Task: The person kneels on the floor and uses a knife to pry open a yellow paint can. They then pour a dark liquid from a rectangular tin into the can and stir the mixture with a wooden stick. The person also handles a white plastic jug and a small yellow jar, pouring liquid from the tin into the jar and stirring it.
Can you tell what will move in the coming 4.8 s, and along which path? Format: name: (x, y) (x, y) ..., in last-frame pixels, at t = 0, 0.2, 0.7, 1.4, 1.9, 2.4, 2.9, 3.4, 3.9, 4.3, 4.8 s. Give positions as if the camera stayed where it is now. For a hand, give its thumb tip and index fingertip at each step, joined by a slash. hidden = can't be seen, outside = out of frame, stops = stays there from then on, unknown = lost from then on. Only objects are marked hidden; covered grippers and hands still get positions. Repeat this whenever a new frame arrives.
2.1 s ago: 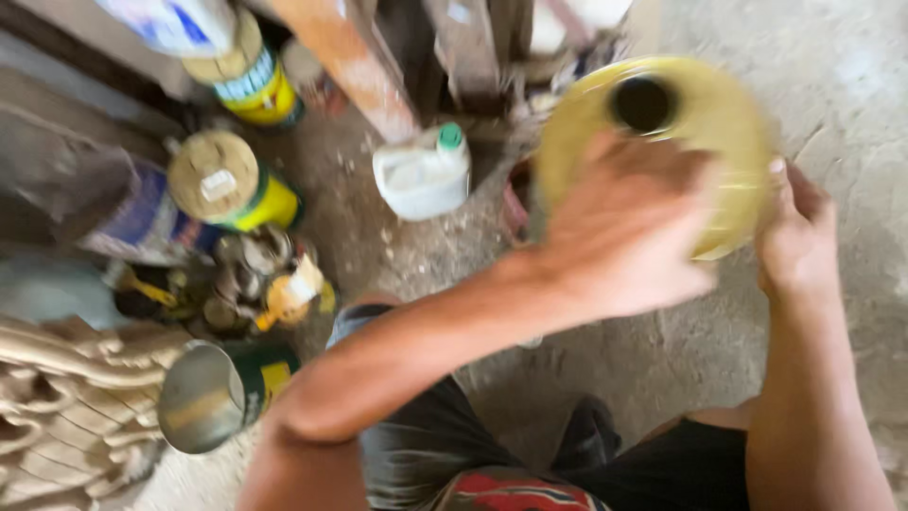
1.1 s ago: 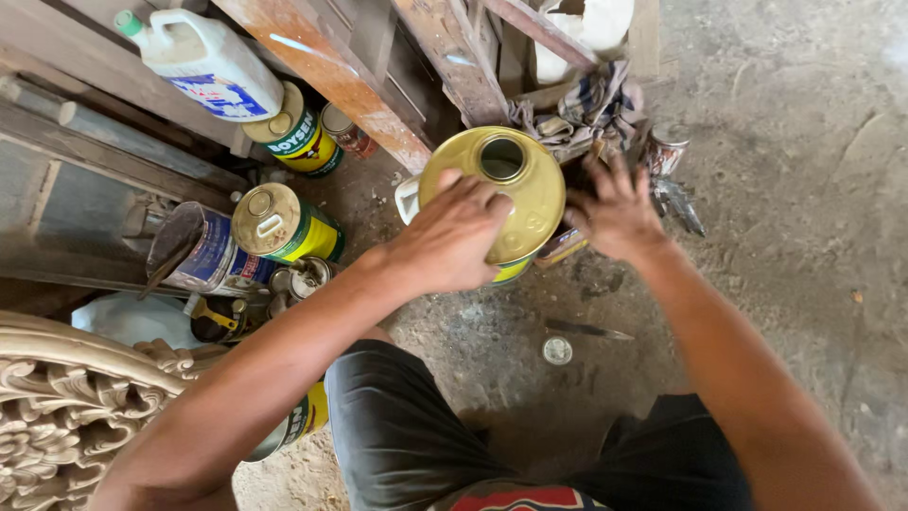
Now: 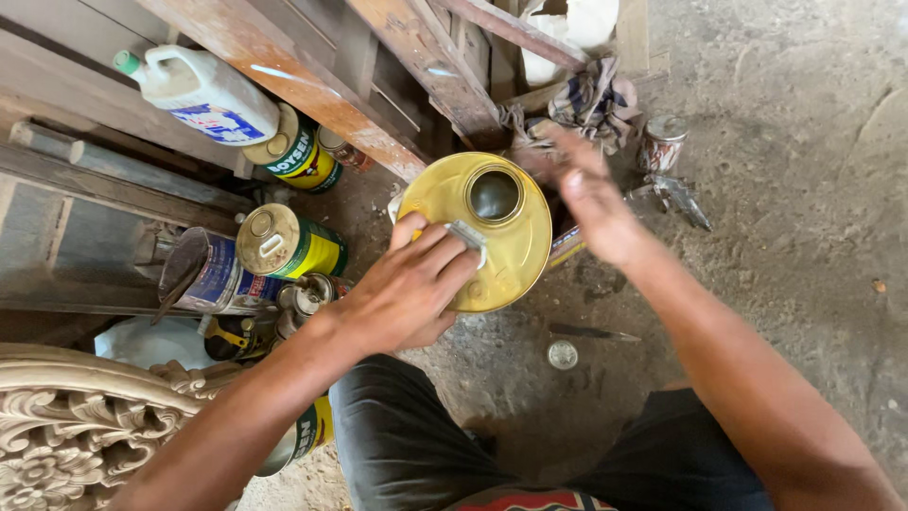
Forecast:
large gold-topped Boysen can: (475, 231) (456, 234) (416, 260) (464, 311) (476, 323) (477, 324) (476, 323) (475, 328) (474, 320) stops
round metal cap: (562, 355) (562, 355) (562, 355) (562, 355) (554, 359) (492, 299) (506, 303) (510, 305) (424, 240) (368, 198) (309, 153)
left hand: (451, 316)/(476, 263) (432, 328)/(455, 279) (393, 336)/(407, 308) (463, 354)/(471, 331) (467, 364)/(481, 344) (470, 366)/(485, 347) (472, 368)/(481, 348) (507, 309)/(494, 276) (518, 258)/(508, 241) (493, 269)/(482, 247) (470, 360)/(482, 332)
right hand: (581, 173)/(545, 138) (555, 170)/(553, 159) (576, 163)/(586, 166) (569, 362)/(562, 338) (567, 371)/(560, 336) (498, 317)/(500, 292) (498, 309)/(526, 276) (519, 307)/(539, 284) (516, 313)/(536, 296) (502, 289)/(523, 252) (491, 285)/(491, 250)

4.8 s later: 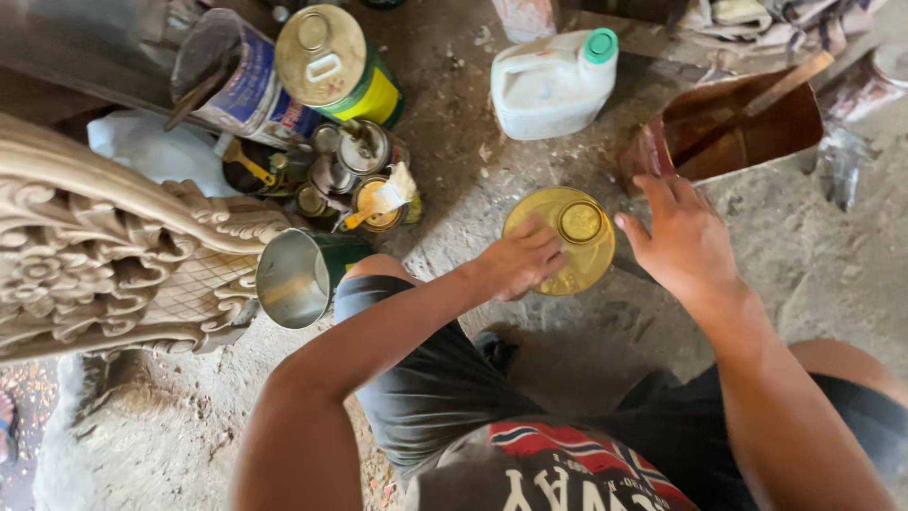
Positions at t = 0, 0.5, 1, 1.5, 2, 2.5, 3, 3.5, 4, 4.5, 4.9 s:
large gold-topped Boysen can: (559, 240) (449, 147) outside outside stops
white plastic jug with green cap: (553, 85) (553, 85) (553, 85) (553, 85) (491, 62) (425, 56) (456, 62) stops
blue cut-open container with a stick: (227, 74) (227, 74) (227, 74) (227, 74) (227, 74) (227, 74) (227, 74) (185, 36) outside outside outside
cut plastic tub for small cans: (288, 119) (288, 119) (288, 119) (288, 119) (288, 119) (288, 119) (288, 119) (288, 119) (288, 119) (288, 119) (240, 86)
left hand: (537, 283)/(561, 259) (442, 214)/(451, 168) (407, 11)/outside (499, 28)/outside (478, 34)/(457, 39) (452, 114)/(413, 83) (236, 137)/(235, 146) (182, 67)/(200, 75) outside (228, 76)/(204, 89) (231, 115)/(225, 113)
right hand: (618, 220)/(637, 179) (592, 223)/(603, 186) (596, 255)/(601, 212) (639, 285)/(644, 239) (875, 126)/outside (685, 68)/(705, 34) (478, 177)/(465, 139) (510, 204)/(505, 168) (529, 199)/(528, 162) (458, 166)/(450, 129) (474, 182)/(468, 146)

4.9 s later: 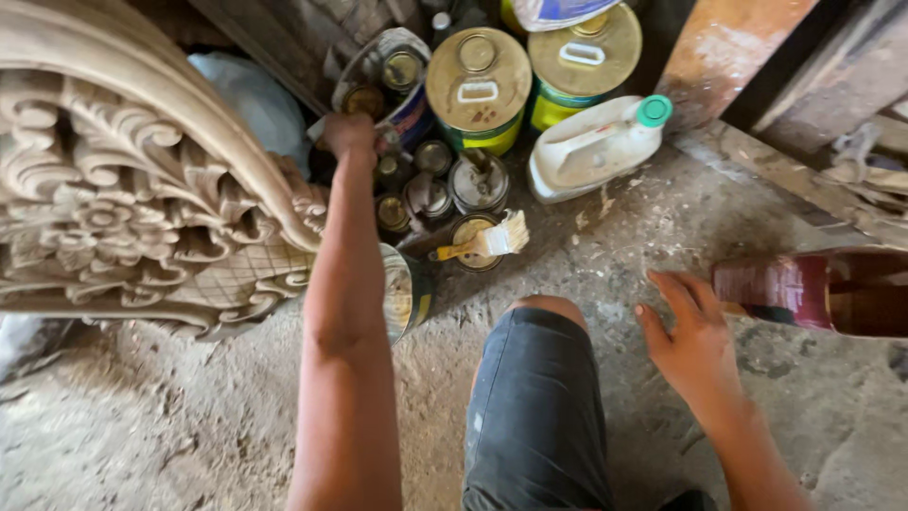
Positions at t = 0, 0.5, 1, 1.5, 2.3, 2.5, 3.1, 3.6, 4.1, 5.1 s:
cut plastic tub for small cans: (383, 92) (359, 62) (551, 218) (714, 352) (731, 361) stops
red rectangular Davies tin: (816, 291) (816, 291) (816, 291) (816, 291) (868, 329) (852, 318) (819, 299) (806, 285) stops
knife: hidden hidden (739, 418) (715, 410) hidden hidden (742, 381) (763, 376) (776, 370) (818, 359)
small paint can with pale lid: (402, 70) (402, 70) (402, 70) (402, 70) (402, 70) (402, 70) (402, 70) (732, 379) (846, 428) (794, 391)
left hand: (361, 114)/(354, 109) (299, 69)/(287, 55) unknown
right hand: (643, 305)/(655, 271) (731, 379)/(747, 351) (700, 420)/(710, 396) (720, 417)/(709, 397) (716, 397)/(710, 387) (728, 397)/(720, 383) (745, 394)/(743, 377) (767, 386)/(764, 365) (776, 379)/(775, 365) (804, 362)/(809, 349)

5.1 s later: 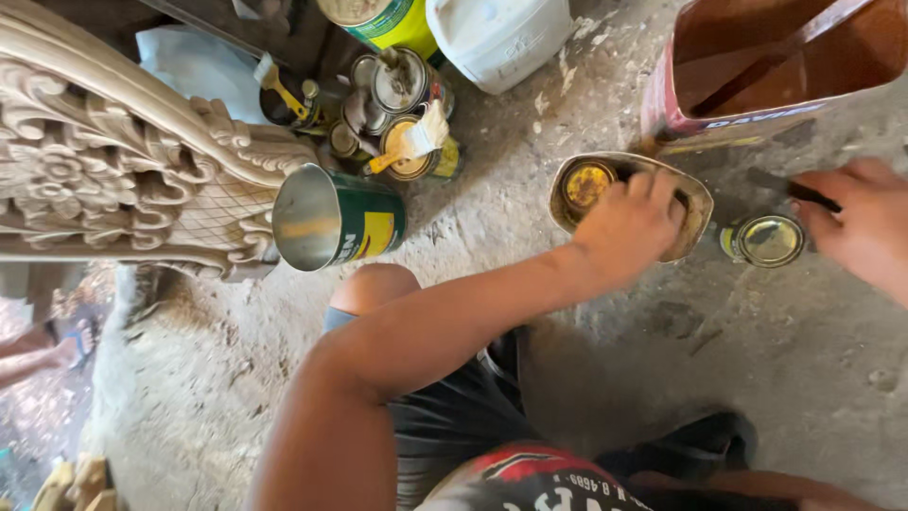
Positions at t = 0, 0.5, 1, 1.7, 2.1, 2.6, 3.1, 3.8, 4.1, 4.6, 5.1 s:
cut plastic tub for small cans: (630, 206) (630, 206) (630, 206) (630, 206) (630, 206) (630, 206) (670, 242) (553, 147) (544, 158) stops
knife: (794, 190) (804, 206) (751, 181) (568, 167) (459, 159) (610, 219) (764, 246) (620, 182) (709, 194) (879, 217) (884, 193)
small yellow paint can: (345, 139) (345, 139) (345, 139) (354, 141) (358, 141) (357, 144) (324, 129) (551, 258) (696, 279) (735, 244) (732, 235)
left hand: (649, 225)/(654, 200) (605, 207)/(611, 190) (621, 207)/(619, 188) (362, 106)/(343, 113) (369, 143)/(363, 136) (380, 147)/(366, 141) (331, 155)/(288, 132) (523, 302)/(527, 234) (678, 296)/(684, 264) (719, 260)/(727, 234) (718, 252)/(713, 228)
right hand: (804, 205)/(809, 187) (801, 215)/(799, 199) (782, 189)/(781, 179) (675, 193)/(658, 159) (482, 171)/(470, 151) (627, 243)/(628, 220) (731, 260)/(754, 264) (604, 197)/(629, 201) (795, 256)/(804, 251) (801, 236)/(808, 236) (834, 211)/(825, 204)

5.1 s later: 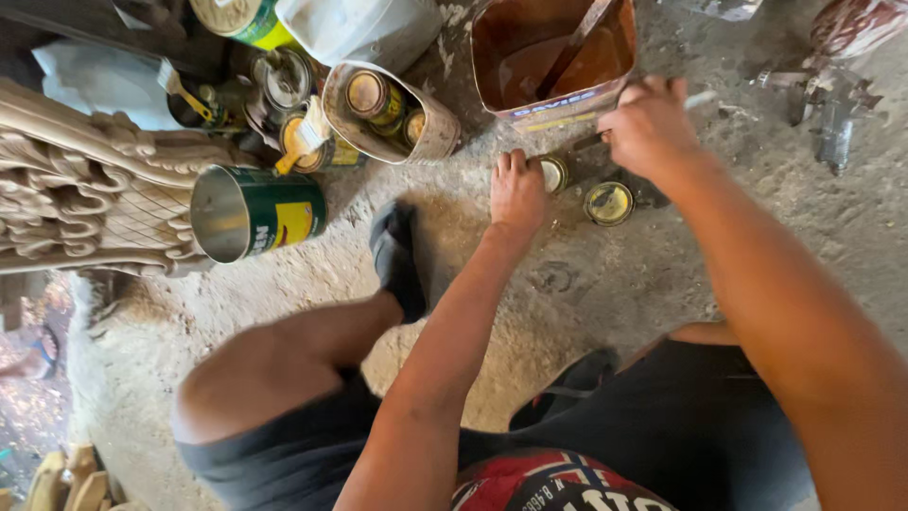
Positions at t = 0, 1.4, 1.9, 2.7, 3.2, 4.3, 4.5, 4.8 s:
wooden stirring stick: (573, 45) (573, 45) (573, 45) (573, 45) (573, 45) (573, 45) (541, 51) (581, 56)
knife: (645, 121) (585, 135) (581, 136) (581, 173) (602, 164) (632, 157) stops
small yellow paint can: (549, 173) (545, 178) (546, 178) (544, 182) (545, 180) (529, 180) (529, 180) (539, 187)
small yellow can lid: (548, 175) (548, 175) (548, 175) (548, 175) (541, 175) (488, 231) (482, 229) (475, 225)
left hand: (543, 190)/(534, 168) (533, 193)/(528, 165) (534, 193)/(529, 165) (539, 202)/(529, 164) (548, 206)/(535, 167) (489, 233)/(463, 205) (520, 220)/(487, 177) (553, 215)/(522, 172)
right hand: (612, 141)/(607, 136) (585, 145)/(601, 143) (582, 148)/(601, 143) (591, 167)/(612, 169) (598, 160)/(617, 164) unknown

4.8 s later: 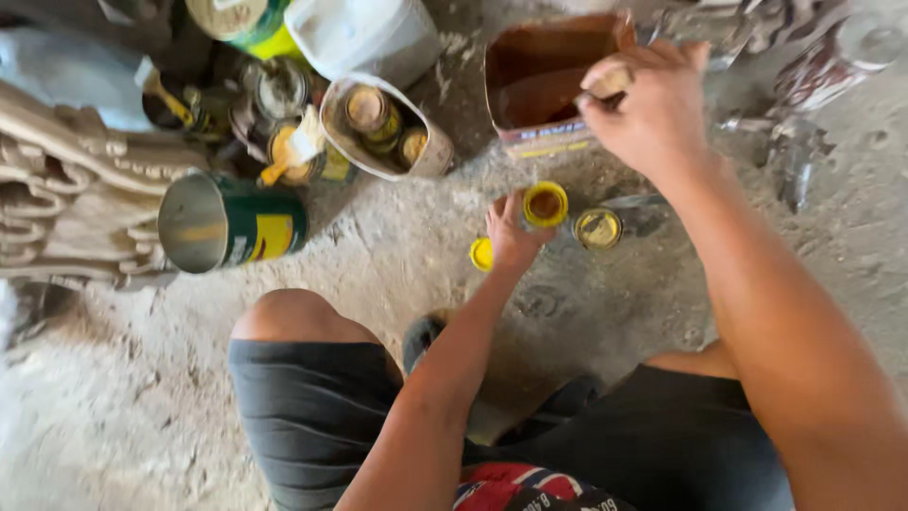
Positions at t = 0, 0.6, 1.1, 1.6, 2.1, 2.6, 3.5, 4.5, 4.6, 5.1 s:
red rectangular Davies tin: (553, 82) (587, 59) (591, 61) (706, 2) (706, 21) (708, 20) (679, 36) (532, 67) stops
wooden stirring stick: (603, 85) (627, 98) (644, 81) (830, 19) (795, 11) (782, 6) (784, 38) (586, 72) (587, 42) outside
small yellow paint can: (545, 206) (479, 84) (478, 25) (525, 57) (564, 74) (566, 75) (521, 60) (473, 45) (476, 48) (487, 57)
left hand: (554, 234)/(527, 190) (506, 126)/(458, 52) (519, 66)/(455, 4) (554, 104)/(507, 26) (586, 123)/(551, 37) (588, 126)/(554, 42) (544, 109)/(503, 32) (505, 84)/(451, 17) (505, 89)/(453, 20) (508, 102)/(467, 25)
right hand: (591, 102)/(594, 98) (632, 123)/(637, 96) (668, 105)/(670, 102) (873, 70)/(869, 33) (880, 65)/(871, 9) (865, 57)/(857, 4) (812, 82)/(807, 53) (593, 97)/(603, 84) (615, 60)/(625, 52) (583, 51)/(595, 37)

